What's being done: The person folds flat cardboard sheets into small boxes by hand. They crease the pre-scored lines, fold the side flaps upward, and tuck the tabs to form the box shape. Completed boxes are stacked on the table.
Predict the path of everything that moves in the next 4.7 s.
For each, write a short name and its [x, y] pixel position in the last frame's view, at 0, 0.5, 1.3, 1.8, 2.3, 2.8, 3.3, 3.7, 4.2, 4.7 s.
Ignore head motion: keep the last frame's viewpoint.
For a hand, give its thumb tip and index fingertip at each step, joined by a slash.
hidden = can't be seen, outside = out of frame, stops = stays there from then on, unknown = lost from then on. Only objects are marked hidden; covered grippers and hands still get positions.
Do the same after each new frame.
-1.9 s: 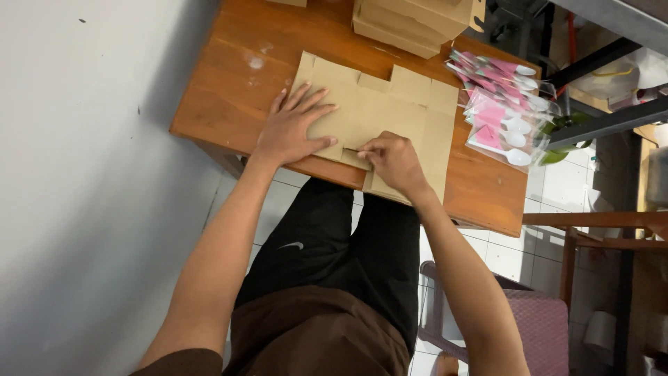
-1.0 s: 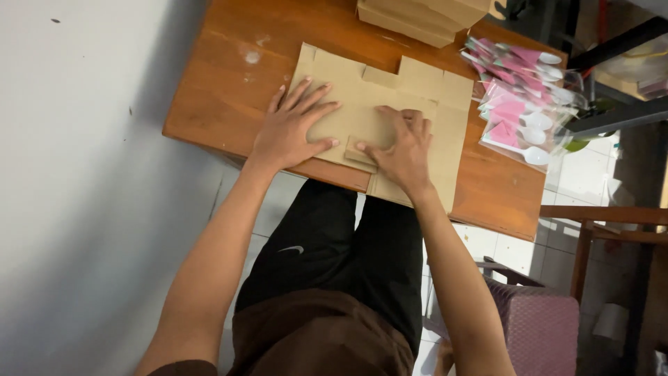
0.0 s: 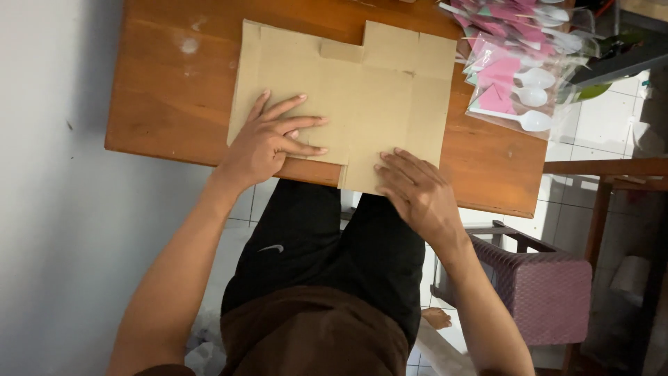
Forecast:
brown cardboard box blank: [347, 102] [346, 106] [341, 106] [339, 104] [344, 107] [348, 106] [347, 105] [346, 105] [342, 106] [333, 106]
left hand: [298, 133]/[324, 153] [297, 137]/[320, 160] [294, 138]/[319, 160] [294, 138]/[318, 157] [306, 129]/[326, 123] [350, 157]/[361, 126] [348, 158]/[360, 123] [348, 151]/[359, 122] [346, 151]/[355, 122] [347, 150]/[355, 110]
right hand: [377, 187]/[376, 171] [375, 199]/[371, 181] [381, 132]/[387, 110] [338, 178]/[360, 142] [417, 202]/[418, 179] [444, 162]/[446, 160] [440, 149]/[460, 132] [431, 164]/[442, 147] [414, 172]/[442, 155] [373, 176]/[377, 148]

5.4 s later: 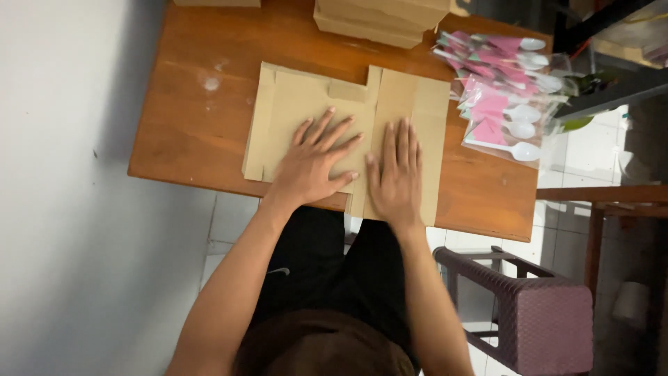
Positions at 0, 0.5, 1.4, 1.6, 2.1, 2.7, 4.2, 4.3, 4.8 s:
brown cardboard box blank: [336, 136] [348, 128] [357, 140] [357, 140] [357, 140] [394, 167] [375, 160] [377, 156] [386, 141]
left hand: [355, 177]/[361, 141] [359, 159]/[365, 130] [350, 132]/[352, 102] [350, 132]/[354, 102] [341, 129]/[351, 118] [337, 287]/[358, 275] [321, 198]/[285, 159] [326, 188]/[301, 156] [341, 163]/[331, 137]
right hand: [368, 156]/[388, 126] [342, 177]/[343, 173] [427, 98]/[453, 72] [426, 101]/[439, 90] [438, 102]/[450, 81] [506, 158]/[512, 165] [411, 244]/[448, 197] [418, 227]/[446, 192] [431, 188]/[424, 184]

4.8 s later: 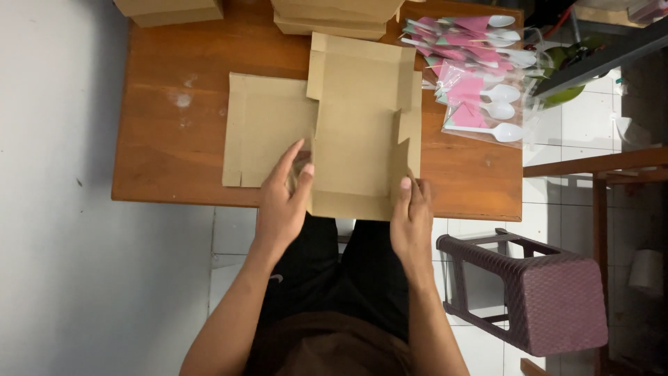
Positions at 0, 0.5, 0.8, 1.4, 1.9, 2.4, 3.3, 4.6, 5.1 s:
brown cardboard box blank: [357, 136] [357, 119] [357, 119] [363, 133] [357, 158] [363, 147] [353, 138] [346, 137] [346, 140]
left hand: [311, 164]/[301, 138] [324, 142]/[311, 115] [322, 148]/[319, 110] [317, 137]/[312, 116] [323, 172]/[318, 115] [316, 138]/[315, 123] [359, 192]/[342, 128] [305, 172]/[314, 150] [300, 174]/[320, 140]
right hand: [407, 177]/[405, 174] [399, 154]/[403, 123] [402, 158]/[394, 130] [409, 145]/[423, 122] [401, 158]/[402, 137] [396, 161]/[408, 146] [377, 179]/[381, 154] [370, 187]/[370, 132] [372, 183]/[371, 143]

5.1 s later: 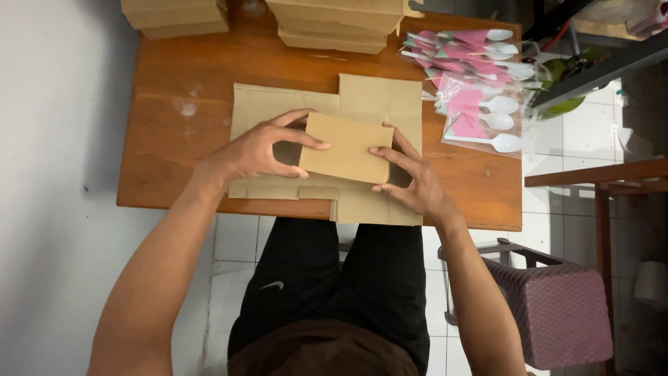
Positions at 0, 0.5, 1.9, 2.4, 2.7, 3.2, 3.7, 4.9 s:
brown cardboard box blank: [347, 148] [346, 147] [172, 27] outside outside outside outside outside
brown cardboard box blank: [334, 104] [334, 104] [334, 104] [334, 104] [334, 104] [334, 104] [334, 104] [332, 147]
left hand: [301, 181]/[321, 147] [312, 150]/[301, 109] [146, 72]/outside outside outside outside [220, 92]/[225, 78] [313, 149]/[321, 131]
right hand: [372, 190]/[371, 151] [376, 173]/[392, 132] [373, 180]/[379, 152] [373, 177]/[379, 150] [374, 175]/[380, 148] [374, 175]/[380, 148] [372, 173]/[377, 152] [411, 105]/[422, 103]

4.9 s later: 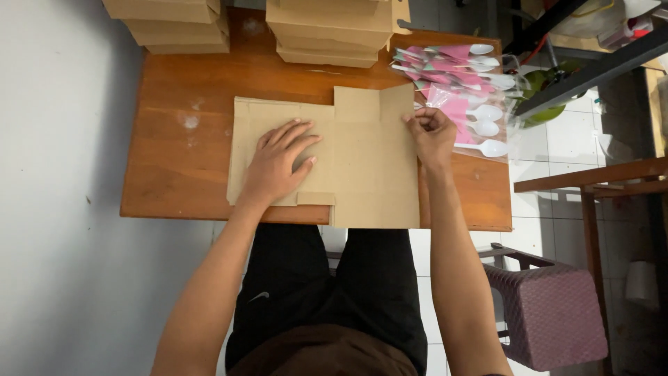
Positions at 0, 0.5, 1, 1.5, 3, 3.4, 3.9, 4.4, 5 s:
right hand: [403, 116]/[413, 114] [415, 103]/[390, 121] [370, 146]/[378, 119] [391, 225]/[393, 192] [427, 197]/[404, 194] [365, 228]/[370, 207] [366, 168]/[379, 142] [357, 183]/[396, 152] [410, 190]/[371, 200]

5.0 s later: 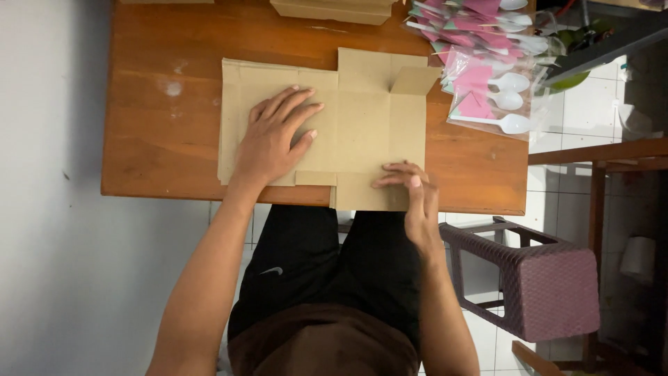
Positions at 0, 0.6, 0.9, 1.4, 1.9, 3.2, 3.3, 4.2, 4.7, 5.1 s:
right hand: [420, 176]/[375, 184] [390, 88]/[389, 49] [388, 78]/[384, 51] [377, 102]/[386, 101] [340, 128]/[347, 96] [396, 102]/[403, 76] [387, 102]/[397, 62] [382, 70]/[393, 52] [343, 122]/[337, 94] [392, 127]/[394, 124]

